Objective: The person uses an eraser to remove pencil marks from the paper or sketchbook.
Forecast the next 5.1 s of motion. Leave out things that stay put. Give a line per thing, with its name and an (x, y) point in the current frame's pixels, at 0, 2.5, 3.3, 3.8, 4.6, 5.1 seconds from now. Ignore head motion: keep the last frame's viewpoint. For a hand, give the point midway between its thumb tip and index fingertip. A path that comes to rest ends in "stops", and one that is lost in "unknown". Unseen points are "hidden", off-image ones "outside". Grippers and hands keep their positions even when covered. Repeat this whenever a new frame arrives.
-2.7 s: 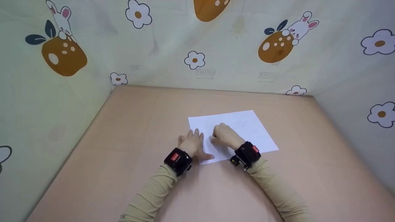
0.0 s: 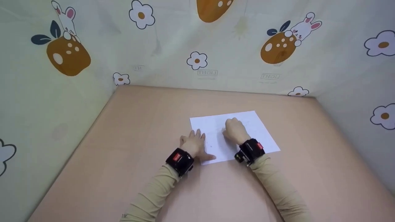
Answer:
small white eraser: hidden hidden (245, 118) (233, 128) hidden hidden
right hand: (222, 133) (223, 140) (245, 124) (237, 131) (247, 129) (247, 129)

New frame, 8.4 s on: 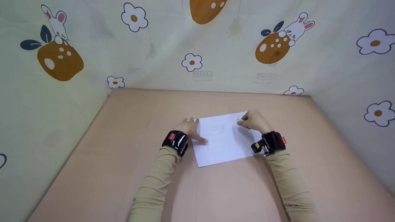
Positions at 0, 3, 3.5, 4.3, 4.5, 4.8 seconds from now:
small white eraser: (239, 121) (237, 131) (239, 129) hidden hidden hidden
right hand: (237, 126) (239, 135) (241, 133) (231, 133) (224, 140) (230, 136)

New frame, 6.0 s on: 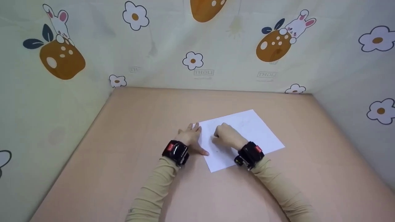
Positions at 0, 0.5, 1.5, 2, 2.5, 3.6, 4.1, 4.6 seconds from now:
right hand: (217, 140) (214, 141) (213, 140) (214, 139) (214, 139) (225, 132) (228, 131) (232, 130)

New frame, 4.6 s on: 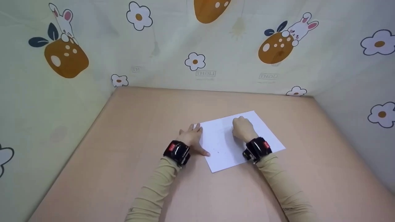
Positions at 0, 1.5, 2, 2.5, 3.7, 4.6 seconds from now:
right hand: (234, 131) (228, 136) (228, 135) (229, 127) (221, 134) (218, 131)

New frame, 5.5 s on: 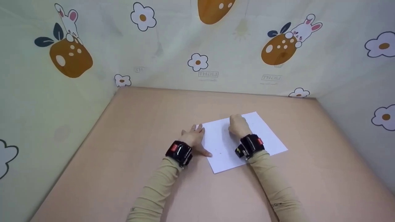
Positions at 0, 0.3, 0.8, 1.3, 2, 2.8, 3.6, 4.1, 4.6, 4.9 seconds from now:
right hand: (230, 129) (217, 132) (216, 133) unknown

